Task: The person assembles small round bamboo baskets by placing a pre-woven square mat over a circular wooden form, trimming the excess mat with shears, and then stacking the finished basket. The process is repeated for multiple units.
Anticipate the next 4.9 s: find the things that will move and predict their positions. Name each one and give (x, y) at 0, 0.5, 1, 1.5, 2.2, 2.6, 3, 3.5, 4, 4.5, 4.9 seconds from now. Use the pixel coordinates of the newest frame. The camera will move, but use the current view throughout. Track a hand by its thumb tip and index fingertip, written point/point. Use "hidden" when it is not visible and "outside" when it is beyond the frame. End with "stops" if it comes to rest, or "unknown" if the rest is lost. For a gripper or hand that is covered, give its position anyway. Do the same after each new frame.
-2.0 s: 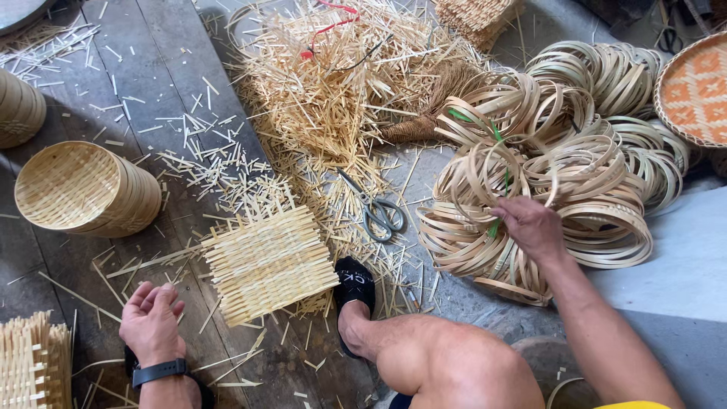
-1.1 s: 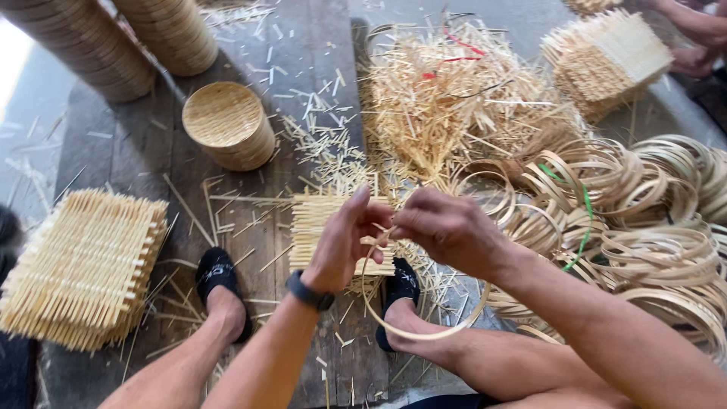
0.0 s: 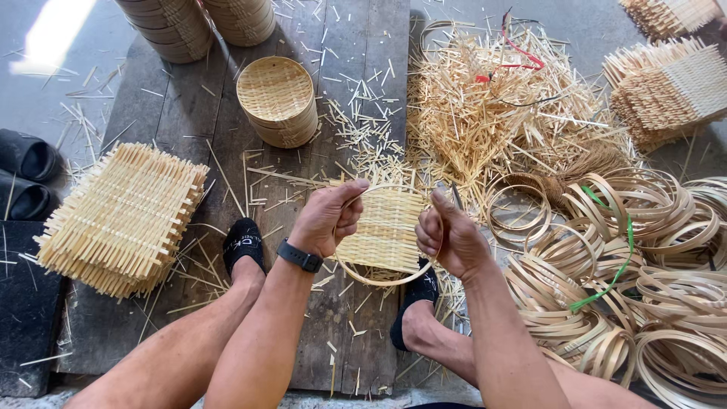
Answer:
woven bamboo mat: (381, 229) (381, 229) (381, 229) (381, 229) (381, 229) (381, 229) (364, 205) (372, 198) (361, 216) (375, 206) (364, 217)
bamboo hoop: (386, 235) (369, 223) (367, 233) (361, 233) (359, 241) (359, 236) (359, 224) (365, 218) (359, 230) (370, 212) (356, 224)
metal shears: (459, 202) (459, 202) (459, 202) (459, 202) (459, 202) (459, 202) (459, 202) (459, 202) (459, 202) (459, 202) (444, 230)
round wooden form: hidden hidden hidden hidden hidden hidden hidden hidden hidden (368, 206) (356, 222)
left hand: (360, 184)/(353, 199) (330, 179)/(333, 195) (335, 225)/(333, 217) (330, 225)/(323, 219) (325, 236)/(320, 231) (326, 236)/(321, 232) (336, 199)/(338, 196) (357, 188)/(358, 189) (353, 193)/(352, 202) (359, 223)/(359, 209) (352, 251)/(348, 233)
right hand: (439, 194)/(443, 231) (414, 211)/(406, 212) (400, 227)/(404, 222) (395, 228)/(398, 224) (392, 232)/(394, 227) (391, 228)/(395, 223) (356, 257)/(347, 212) (351, 258)/(343, 218) (367, 194)/(369, 216) (486, 216)/(496, 218) (441, 256)/(455, 244)

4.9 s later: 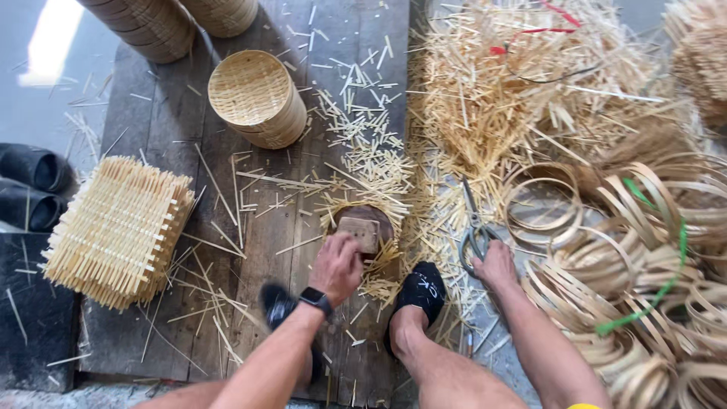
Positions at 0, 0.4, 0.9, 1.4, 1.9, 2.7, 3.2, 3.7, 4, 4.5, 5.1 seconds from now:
woven bamboo mat: (363, 233) (370, 217) (378, 218) (383, 222) (376, 224) (375, 229) (372, 222) (374, 218) (372, 222) hidden hidden
bamboo hoop: (363, 233) (370, 223) (375, 223) (381, 224) (374, 230) (375, 232) (372, 229) (374, 227) (371, 232) (366, 232) (372, 235)
metal shears: (476, 229) (484, 252) (423, 234) (426, 226) (425, 229) (421, 225) (429, 224) (425, 225) (430, 228) (422, 226) (430, 230)
round wooden form: (363, 231) (371, 223) (376, 222) (383, 224) (377, 230) (378, 231) (374, 228) (375, 227) (372, 231) (367, 232) (373, 236)
left hand: (361, 262)/(355, 244) (390, 243)/(363, 198) (400, 239)/(356, 199) (394, 249)/(377, 195) (382, 254)/(383, 202) (389, 254)/(387, 213) (390, 244)/(374, 200) (387, 249)/(382, 204) (373, 257)/(388, 218) (390, 253)/(382, 212) (381, 263)/(396, 231)
right hand: (473, 258)/(490, 245) (467, 273)/(476, 270) (430, 243)/(451, 232) (447, 230)/(454, 226) (445, 228)/(451, 227) (440, 235)/(455, 224) (434, 237)/(456, 219) (435, 235)/(451, 224) (443, 232)/(454, 228) (435, 235)/(447, 226) (447, 236)/(454, 234)

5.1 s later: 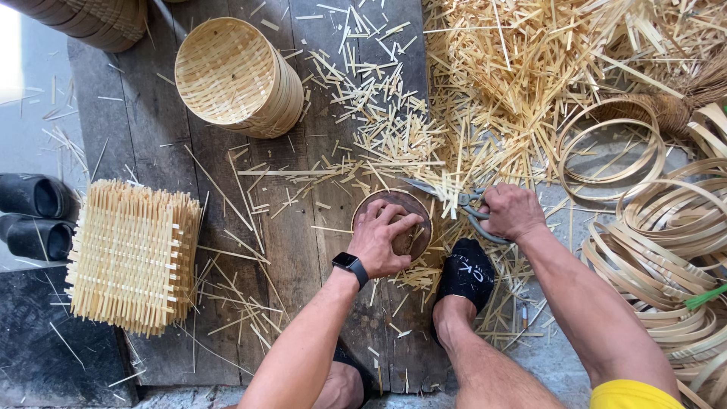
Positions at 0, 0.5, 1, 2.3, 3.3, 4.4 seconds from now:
woven bamboo mat: hidden hidden hidden hidden (411, 210) (359, 190)
bamboo hoop: (392, 227) (396, 229) (405, 233) (398, 227) (411, 210) (359, 190)
metal shears: (461, 201) (478, 184) (511, 184) stops
round wooden form: (393, 227) (396, 229) (404, 235) (397, 225) (420, 227) (438, 254)
left hand: (405, 258)/(420, 219) (409, 265)/(423, 224) (394, 194)/(388, 191) (370, 240)/(375, 237) (395, 216)/(396, 202) (329, 225)/(349, 217)
right hand: (484, 206)/(492, 202) (494, 196)/(506, 198) (447, 224)/(451, 216) (436, 243)/(432, 243) (413, 247)/(426, 223) (457, 261)/(440, 241)

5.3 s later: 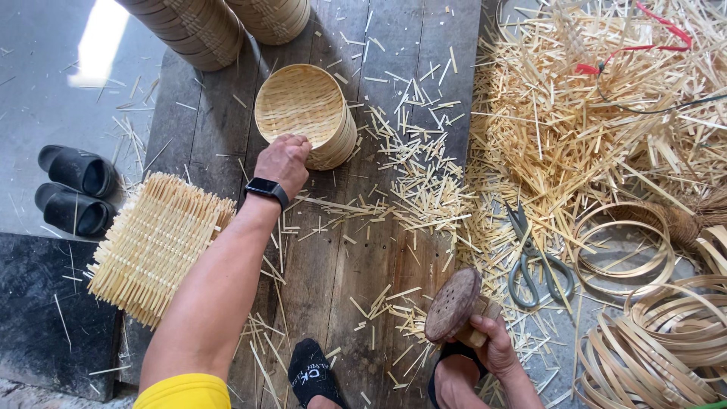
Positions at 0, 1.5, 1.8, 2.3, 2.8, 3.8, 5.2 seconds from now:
woven bamboo mat: (299, 107) (322, 98) stops
bamboo hoop: (299, 107) (322, 98) stops
round wooden form: (458, 308) (409, 259) (407, 257) hidden hidden hidden hidden
woven bamboo mat: (157, 247) (160, 236) (118, 177) (417, 266) (410, 265) (418, 257) (428, 255)
left hand: (296, 155)/(309, 147) (196, 246)/(180, 235) (89, 227)/(90, 220) (409, 325)/(408, 295) (373, 261)/(367, 248) (431, 257)/(470, 252) (437, 249)/(477, 236)
right hand: (478, 317)/(458, 307) (451, 288)/(443, 287) (458, 284)/(448, 283) (445, 279)/(448, 269) (443, 276)/(452, 266) (455, 308)/(466, 299) (491, 293)/(496, 292)

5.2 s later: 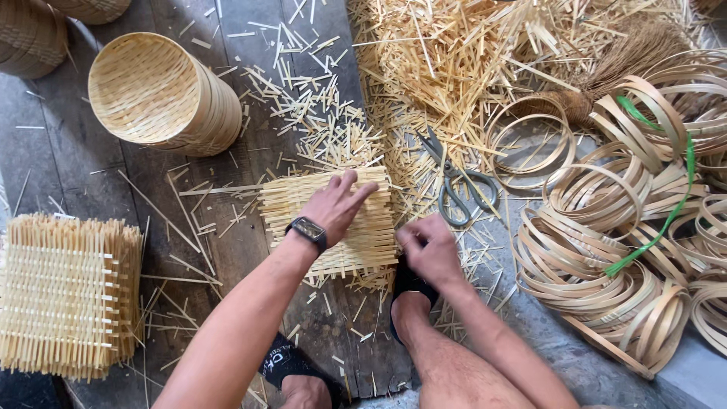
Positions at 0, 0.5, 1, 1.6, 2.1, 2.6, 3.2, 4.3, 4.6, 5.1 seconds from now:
bamboo hoop: (530, 148) (530, 148) (543, 177) (562, 292) (493, 263) (468, 347) (447, 407) (367, 307) (363, 283) (337, 219)
bamboo hoop: (530, 143) (530, 143) (544, 170) (543, 251) (640, 224) (552, 187) stops
left hand: (339, 212)/(373, 186) (332, 224)/(357, 197) (463, 254)/(452, 205) (541, 329)/(537, 303) (442, 260)/(451, 256) (425, 265)/(447, 261) (339, 264)/(374, 336) (306, 255)/(298, 282) (280, 238)/(291, 271) (285, 218)/(282, 209)
right hand: (403, 235)/(407, 233) (509, 184)/(511, 181) (548, 190)/(541, 185) (549, 315)/(550, 306) (710, 328)/(722, 326) (491, 364)/(458, 365) (387, 365)/(385, 363) (409, 242)/(439, 273) (423, 220)/(433, 259) (385, 208)/(389, 198)

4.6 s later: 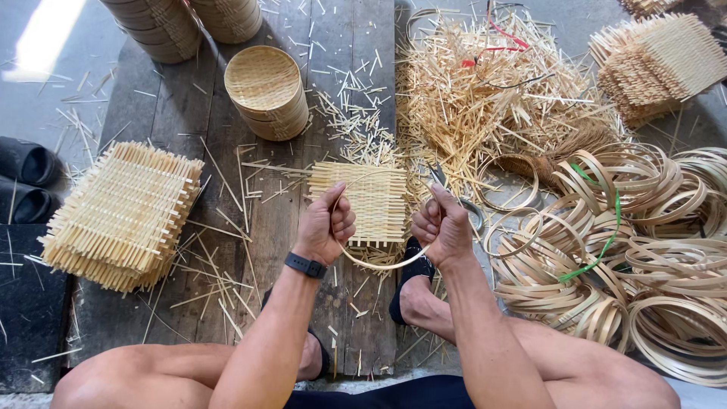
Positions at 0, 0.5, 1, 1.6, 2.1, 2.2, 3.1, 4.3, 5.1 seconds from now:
metal shears: (449, 191) (449, 191) (449, 191) (449, 191) (449, 191) (449, 191) (449, 191) (449, 191) (433, 226)
round wooden form: hidden hidden hidden hidden hidden hidden hidden (360, 170) (359, 201)
woven bamboo mat: (359, 202) (359, 202) (359, 202) (359, 202) (359, 202) (359, 202) (356, 180) (365, 181) (361, 194)
bamboo hoop: (386, 227) (360, 203) (352, 206) (350, 208) (352, 212) (350, 210) (354, 195) (363, 186) (359, 201)
left hand: (338, 182)/(340, 205) (324, 191)/(320, 187) (320, 204)/(316, 197) (319, 207)/(314, 200) (319, 210)/(314, 204) (318, 208)/(314, 206) (353, 166)/(353, 163) (362, 198)/(365, 191) (370, 224)/(354, 181)
right hand: (437, 184)/(440, 211) (398, 201)/(400, 198) (386, 201)/(387, 196) (384, 201)/(386, 201) (384, 205)/(387, 205) (383, 204)/(386, 202) (336, 222)/(333, 181) (487, 183)/(499, 189) (436, 255)/(437, 251)

